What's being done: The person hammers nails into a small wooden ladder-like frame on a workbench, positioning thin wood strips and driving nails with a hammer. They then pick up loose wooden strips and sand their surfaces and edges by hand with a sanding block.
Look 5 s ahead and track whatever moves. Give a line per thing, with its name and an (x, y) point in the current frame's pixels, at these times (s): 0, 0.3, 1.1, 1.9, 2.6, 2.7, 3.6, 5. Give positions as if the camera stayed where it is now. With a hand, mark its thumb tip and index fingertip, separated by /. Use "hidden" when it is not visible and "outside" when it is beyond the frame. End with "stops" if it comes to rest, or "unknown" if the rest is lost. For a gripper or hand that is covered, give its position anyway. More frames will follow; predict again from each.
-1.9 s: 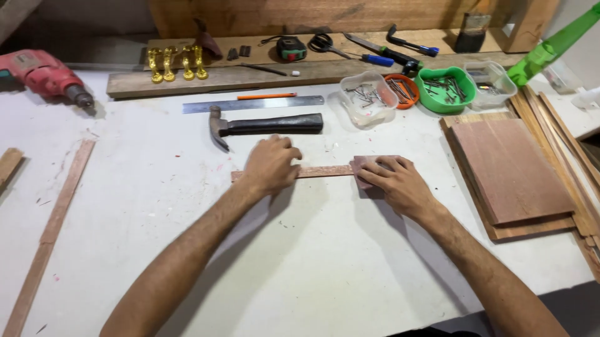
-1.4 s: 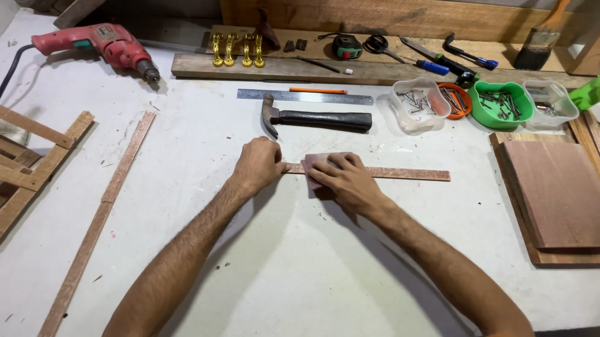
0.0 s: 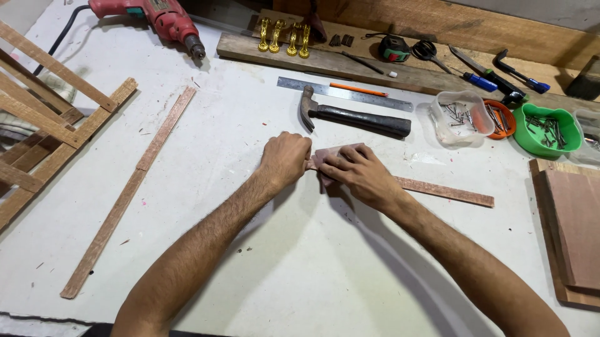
reddish-brown thin wood strip: (391, 182) (392, 179) (393, 178) (393, 178) (391, 179) (390, 179) (395, 180) (427, 198)
folded maroon sandpaper: (339, 166) (335, 158) (339, 156) (344, 159) (333, 156) (339, 161) (337, 161) (397, 186)
left hand: (307, 165)/(300, 158) (309, 160)/(303, 155) (309, 160)/(304, 155) (301, 157)/(300, 156) (309, 162)/(300, 156) (309, 164)/(299, 157) (307, 165)/(298, 161) (373, 177)/(375, 175)
right hand: (340, 180)/(323, 166) (333, 174)/(317, 158) (339, 170)/(320, 158) (344, 174)/(324, 160) (331, 176)/(314, 158) (341, 176)/(320, 163) (333, 174)/(317, 158) (393, 205)/(380, 182)

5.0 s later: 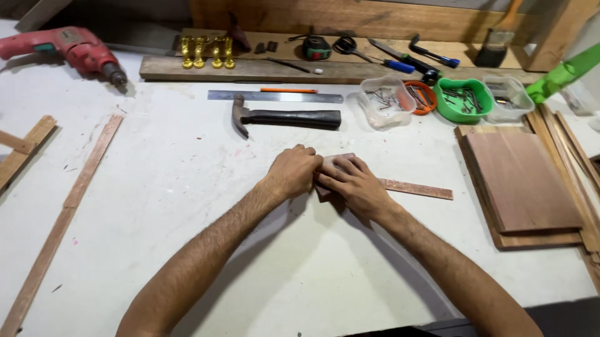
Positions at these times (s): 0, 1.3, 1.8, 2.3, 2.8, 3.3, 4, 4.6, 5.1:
reddish-brown thin wood strip: (364, 181) (343, 163) (338, 156) stops
folded maroon sandpaper: (336, 175) (407, 150) (391, 148) (416, 134) (418, 135) (423, 139) (427, 138) (405, 148) (404, 142)
left hand: (311, 171)/(312, 169) (307, 174)/(312, 169) (358, 150)/(360, 147) (358, 144)/(361, 142) (362, 142)/(365, 139) (360, 143)/(363, 140) (360, 144)/(366, 140) (358, 145)/(362, 139) (355, 144)/(360, 141)
right hand: (336, 193)/(319, 174) (399, 166)/(392, 144) (384, 161)/(378, 137) (403, 143)/(406, 124) (403, 143)/(411, 123) (407, 145)/(415, 127) (409, 144)/(414, 124) (389, 158)/(393, 133) (389, 148)/(392, 126)

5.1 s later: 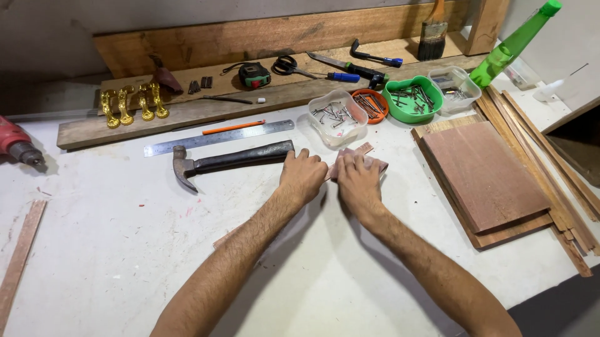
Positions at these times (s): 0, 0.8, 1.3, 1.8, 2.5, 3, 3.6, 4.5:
reddish-brown thin wood strip: (295, 195) (292, 199) (296, 199) (295, 198) (298, 196) (292, 198) (290, 201) (280, 201)
folded maroon sandpaper: (358, 168) (369, 169) (362, 174) (355, 171) (361, 168) (329, 183) (310, 201) (291, 206)
left hand: (309, 183)/(314, 178) (312, 183)/(314, 179) (324, 182)/(315, 181) (314, 182)/(313, 182) (282, 217)/(277, 209) (274, 219)/(269, 216) (272, 217)/(267, 215) (239, 241)/(231, 234)
right hand: (345, 178)/(343, 154) (359, 176)/(359, 155) (348, 182)/(350, 159) (340, 186)/(339, 161) (350, 176)/(345, 157) (314, 194)/(314, 171) (298, 218)/(295, 190) (282, 218)/(275, 193)

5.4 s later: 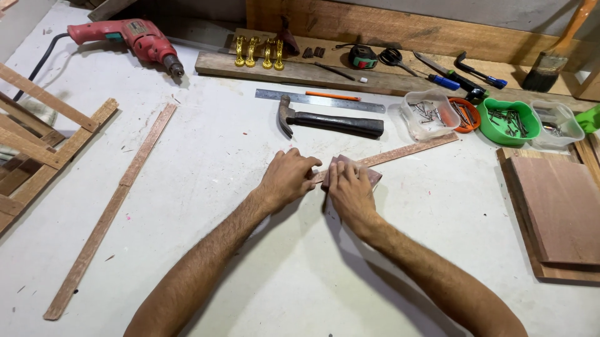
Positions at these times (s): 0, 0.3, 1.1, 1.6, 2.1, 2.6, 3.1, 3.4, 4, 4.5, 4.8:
reddish-brown thin wood strip: (373, 160) (376, 156) (376, 157) (379, 156) (389, 156) (394, 162) stops
folded maroon sandpaper: (352, 177) (342, 178) (339, 179) (379, 162) (452, 176) (433, 169) (472, 155) (477, 154) (478, 153) (461, 159) (477, 157)
left hand: (315, 186)/(316, 166) (316, 177)/(316, 163) (305, 170)/(311, 162) (311, 169)/(318, 164) (387, 162)/(384, 153) (395, 164)/(396, 159) stops
right hand: (341, 191)/(337, 163) (331, 196)/(328, 168) (324, 195)/(323, 166) (373, 170)/(367, 149) (453, 190)/(447, 163) (431, 177)/(424, 152) (460, 166)/(460, 142) (464, 168)/(464, 141) (470, 164)/(471, 138) (449, 171)/(450, 146) (466, 168)/(472, 142)

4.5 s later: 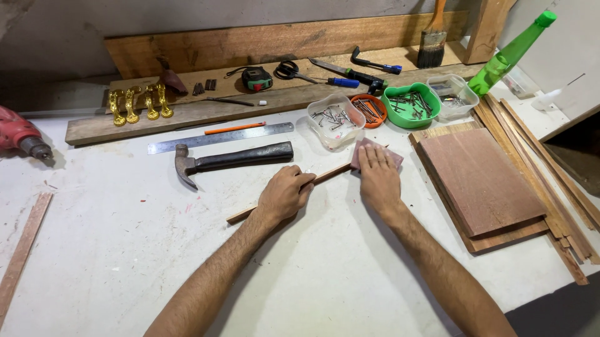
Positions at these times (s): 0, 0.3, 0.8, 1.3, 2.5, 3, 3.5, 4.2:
reddish-brown thin wood strip: (311, 183) (311, 182) (311, 179) (307, 180) (256, 205) (75, 292) outside outside
folded maroon sandpaper: (377, 157) (391, 150) (392, 154) (388, 157) (389, 174) stops
left hand: (311, 186)/(311, 178) (310, 186)/(310, 179) (311, 185)/(312, 175) (311, 183)/(311, 178) (257, 210)/(256, 204) (77, 297)/(77, 288) outside (5, 336)/outside
right hand: (369, 172)/(363, 147) (384, 163)/(382, 137) (384, 165)/(384, 140) (377, 165)/(376, 144) (314, 187)/(306, 161) (126, 225)/(115, 221) (17, 270)/(7, 271) (16, 253)/(2, 258)

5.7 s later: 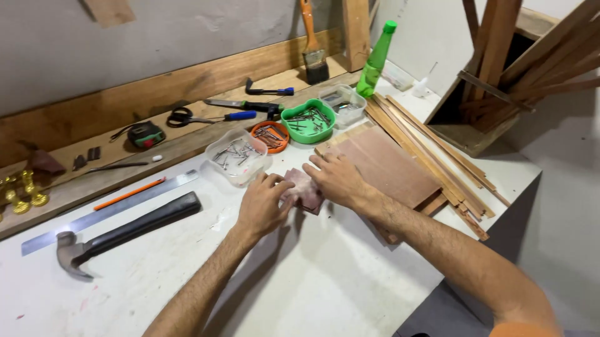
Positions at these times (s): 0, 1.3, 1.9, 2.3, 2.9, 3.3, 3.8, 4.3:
yellowish thin wood strip: hidden (452, 114) (452, 114) (452, 114) (449, 118) (445, 125) (365, 129) (261, 202)
left hand: (294, 198)/(292, 188) (430, 144)/(423, 141) (433, 143)/(421, 143) (434, 142)/(429, 132) (433, 145)/(416, 154) (438, 139)/(431, 138) (366, 137)/(362, 146) (264, 190)/(262, 197)
right hand: (321, 181)/(307, 166) (429, 142)/(430, 131) (449, 132)/(451, 138) (440, 136)/(450, 132) (452, 134)/(450, 142) (446, 130)/(441, 141) (373, 156)/(369, 158) (290, 214)/(287, 184)

